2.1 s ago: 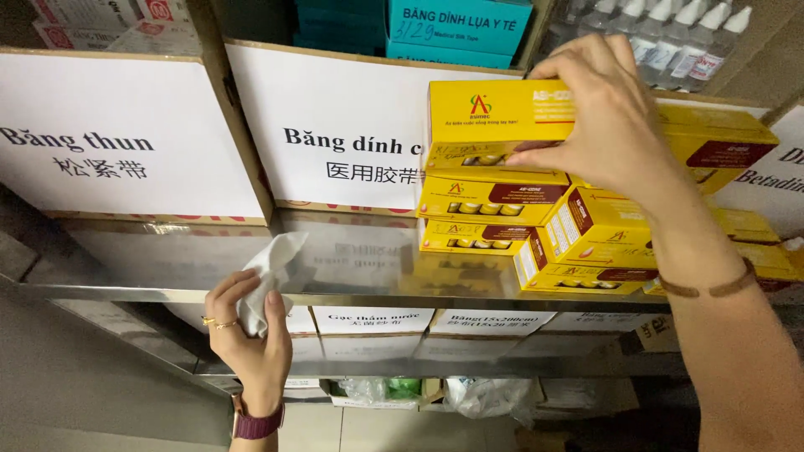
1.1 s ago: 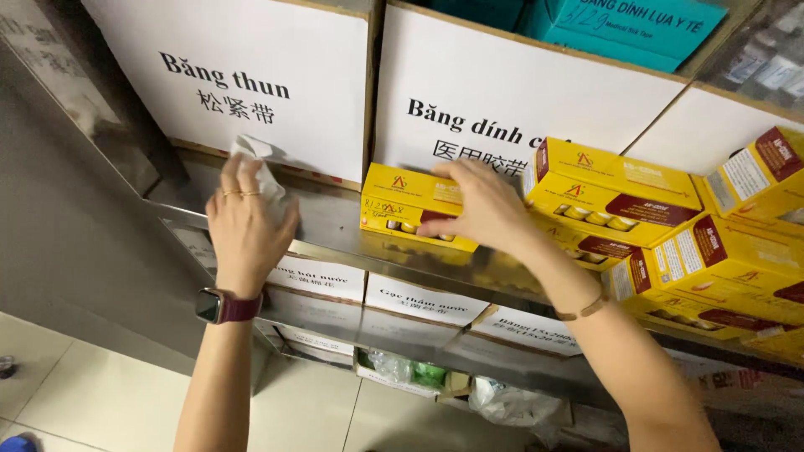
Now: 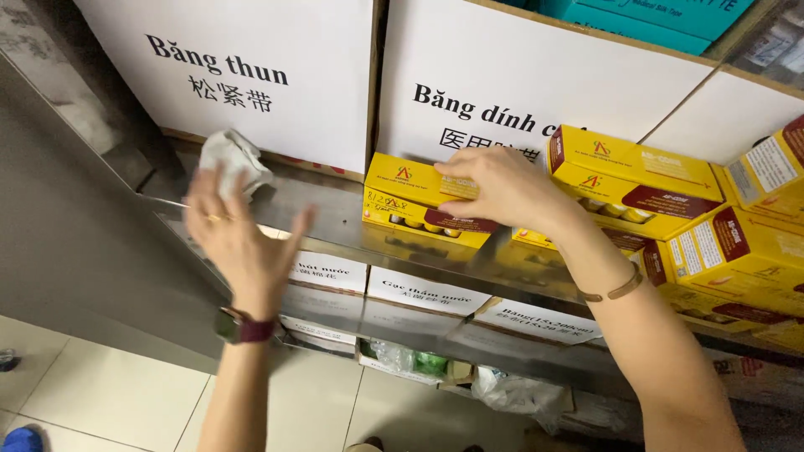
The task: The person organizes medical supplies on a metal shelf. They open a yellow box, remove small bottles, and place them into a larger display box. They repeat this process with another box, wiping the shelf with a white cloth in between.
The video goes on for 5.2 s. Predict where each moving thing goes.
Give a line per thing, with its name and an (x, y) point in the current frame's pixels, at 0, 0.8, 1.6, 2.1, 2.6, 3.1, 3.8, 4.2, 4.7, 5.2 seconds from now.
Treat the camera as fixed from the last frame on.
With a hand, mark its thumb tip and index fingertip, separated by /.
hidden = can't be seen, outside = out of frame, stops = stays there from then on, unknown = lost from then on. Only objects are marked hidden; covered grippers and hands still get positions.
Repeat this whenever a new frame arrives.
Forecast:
yellow box with handwriting: (430, 201) (431, 219) (437, 233) (424, 233) (436, 231) (434, 230) (423, 227) stops
small yellow bottle with white cap: hidden hidden hidden hidden hidden (483, 227) (483, 227) (479, 219) (482, 291) (489, 331)
left hand: (313, 204)/(247, 167) (399, 238)/(351, 156) (405, 224)/(404, 177) (413, 257)/(397, 198) (406, 214)/(398, 204) (346, 192)/(339, 183) (325, 220)/(317, 190) (328, 227)/(325, 212) (451, 302)/(454, 268) (467, 328)/(501, 337)
right hand: (443, 213)/(440, 171) (448, 149)/(453, 148) (429, 212)/(436, 187) (429, 273)/(442, 201) (447, 270)/(450, 227) (495, 251)/(525, 230) (514, 238)/(524, 225) (481, 215)/(493, 209) (516, 285)/(514, 266) (513, 318)/(494, 308)

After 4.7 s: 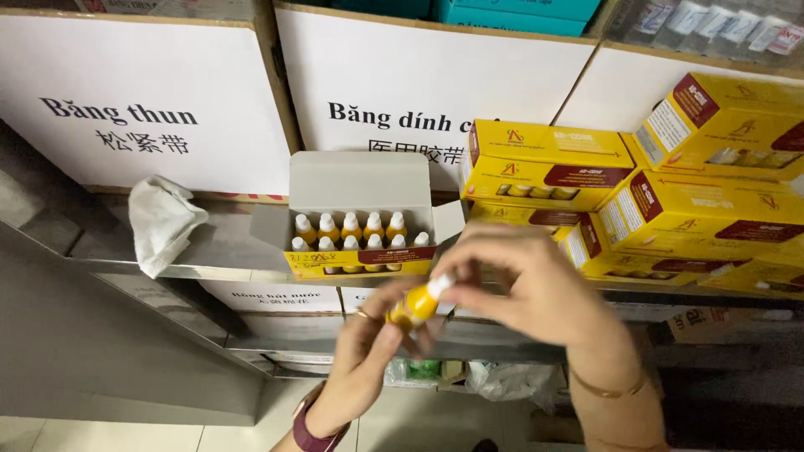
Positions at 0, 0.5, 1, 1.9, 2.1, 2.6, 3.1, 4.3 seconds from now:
small yellow bottle with white cap: (418, 303) (440, 338) (440, 215) (413, 229) stops
small yellow bottle with white cap: (421, 242) (421, 242) (421, 242) (416, 241) (415, 241) (419, 356) (428, 339) (421, 241)
left hand: (393, 319)/(394, 283) (417, 340)/(456, 341) (384, 341)/(395, 305) (395, 340)/(408, 337) (395, 338)/(407, 336) (391, 340)/(438, 354) (422, 348)/(438, 349) (403, 342)/(413, 343)
right hand: (449, 291)/(442, 273) (459, 322)/(442, 314) (451, 219)/(452, 203) (420, 244)/(426, 230) (418, 231)/(423, 226) (434, 338)/(427, 322) (439, 332)/(430, 321) (391, 218)/(399, 203)

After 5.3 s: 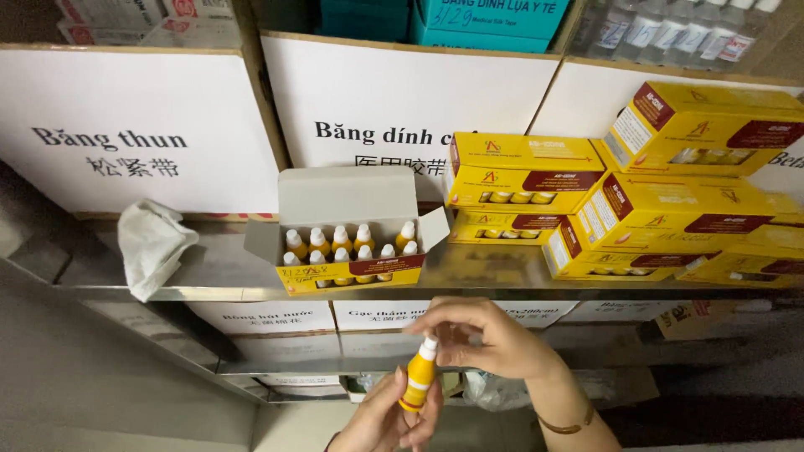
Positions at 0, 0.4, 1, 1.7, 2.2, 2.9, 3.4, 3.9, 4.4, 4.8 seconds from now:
small yellow bottle with white cap: (420, 374) (423, 364) (390, 226) hidden hidden (380, 240) stops
small yellow bottle with white cap: (387, 254) (387, 254) (387, 254) (389, 254) (388, 244) (398, 356) (403, 235) (387, 252) stops
small yellow bottle with white cap: (363, 240) (363, 240) (363, 240) (363, 240) (363, 240) (363, 240) (363, 240) (363, 240) (361, 243) (374, 255)
left hand: (398, 367)/(436, 399) (407, 371)/(437, 388) (381, 353)/(400, 349) (385, 353)/(399, 359) (388, 350)/(401, 358) (373, 349)/(418, 376) (358, 346)/(395, 334) (372, 353)/(396, 359) (368, 374)/(385, 382) (346, 378)/(375, 379)
right hand: (430, 363)/(417, 339) (429, 345)/(419, 341) (391, 220)/(394, 208) (392, 257)/(390, 247) (388, 234)/(383, 231) (402, 340)/(387, 327) (413, 244)/(405, 227) (383, 257)/(387, 244) (362, 236)/(373, 227) (392, 250)/(398, 241)

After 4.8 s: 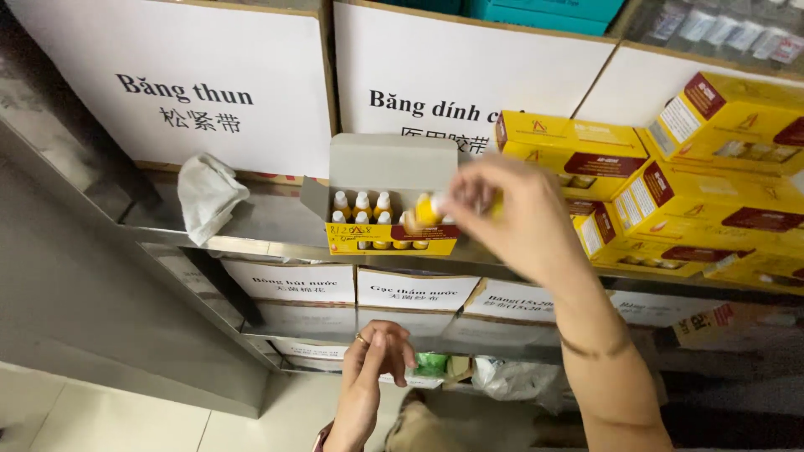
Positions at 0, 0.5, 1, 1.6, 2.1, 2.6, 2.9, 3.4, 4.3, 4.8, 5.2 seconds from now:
small yellow bottle with white cap: (426, 212) (397, 333) (421, 187) (396, 205) (391, 204) (384, 203) stops
small yellow bottle with white cap: (405, 221) (405, 221) (405, 221) (405, 221) (396, 214) (397, 306) (400, 301) (396, 207) (383, 216) stops
small yellow bottle with white cap: (383, 207) (383, 207) (383, 207) (383, 207) (383, 207) (383, 207) (383, 207) (383, 207) (394, 175) (394, 300) (382, 252)
left hand: (380, 331)/(405, 336) (371, 334)/(411, 342) (363, 305)/(388, 295) (370, 310)/(385, 320) (378, 325)/(389, 333) (370, 306)/(416, 323) (388, 312)/(419, 319) (376, 303)/(399, 305) (357, 291)/(386, 307) (371, 294)/(413, 317) (360, 296)/(378, 274)
right hand: (441, 211)/(448, 202) (403, 334)/(393, 320) (445, 196)/(444, 178) (398, 204)/(404, 196) (395, 205)/(402, 201) (405, 280)/(401, 273) (408, 283)/(402, 275) (404, 206)/(402, 200) (407, 170)/(414, 164) (403, 279)/(397, 268) (397, 236)/(394, 227)

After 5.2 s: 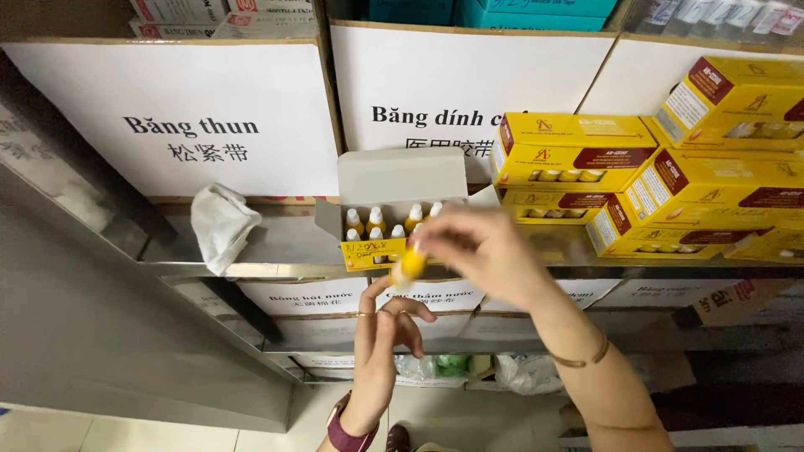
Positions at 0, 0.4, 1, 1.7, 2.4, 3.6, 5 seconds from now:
small yellow bottle with white cap: (410, 265) (391, 210) stops
small yellow bottle with white cap: (397, 234) (397, 234) (394, 229) (401, 292) (393, 231) (361, 230) (361, 230)
small yellow bottle with white cap: (376, 222) (376, 222) (376, 222) (376, 222) (376, 222) (388, 194) (376, 215)
left hand: (389, 309)/(403, 285) (375, 319)/(395, 306) (388, 321)/(407, 323) (371, 324)/(413, 294) (379, 325)/(387, 296) (378, 318)/(396, 321) (382, 313)/(403, 312)
right hand: (421, 248)/(416, 239) (386, 199)/(386, 193) (403, 230)/(403, 218) (424, 271)/(423, 261) (421, 223)/(413, 215) (402, 187)/(407, 177) (372, 211)/(374, 204)

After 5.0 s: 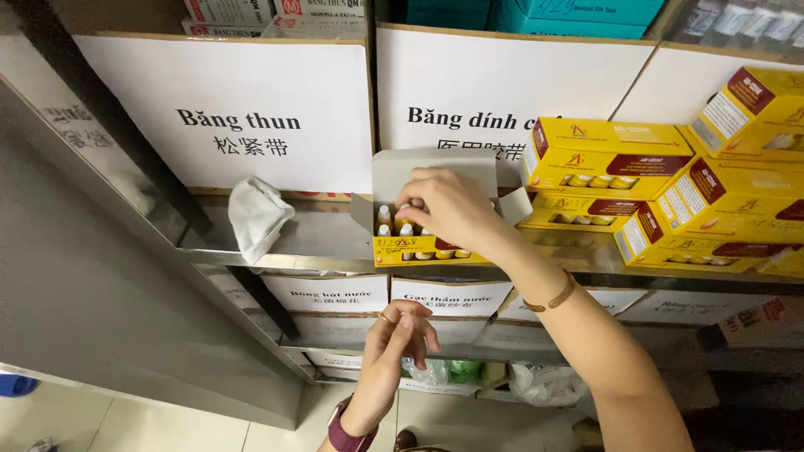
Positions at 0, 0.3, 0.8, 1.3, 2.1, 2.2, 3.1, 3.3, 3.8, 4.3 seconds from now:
small yellow bottle with white cap: (406, 232) (407, 229) (409, 208) (439, 311) (408, 219) (406, 223) (403, 230) stops
small yellow bottle with white cap: (384, 220) (384, 220) (384, 220) (384, 220) (384, 220) (384, 220) (399, 205) (405, 295) (404, 303) (388, 202)
left hand: (406, 314)/(426, 314) (409, 314)/(426, 322) (405, 309)/(427, 319) (416, 317)/(456, 334) (404, 309)/(416, 301) (406, 310)/(419, 305) (388, 303)/(413, 304) (369, 306)/(406, 277) (403, 317)/(422, 311) (391, 308)/(404, 294)
right hand: (400, 214)/(402, 206) (414, 228)/(406, 217) (423, 193)/(423, 187) (442, 292)/(429, 286) (407, 217)/(405, 207) (403, 226)/(402, 218) (417, 199)/(417, 187) (422, 274)/(419, 260) (413, 290)/(403, 281) (391, 201)/(382, 190)

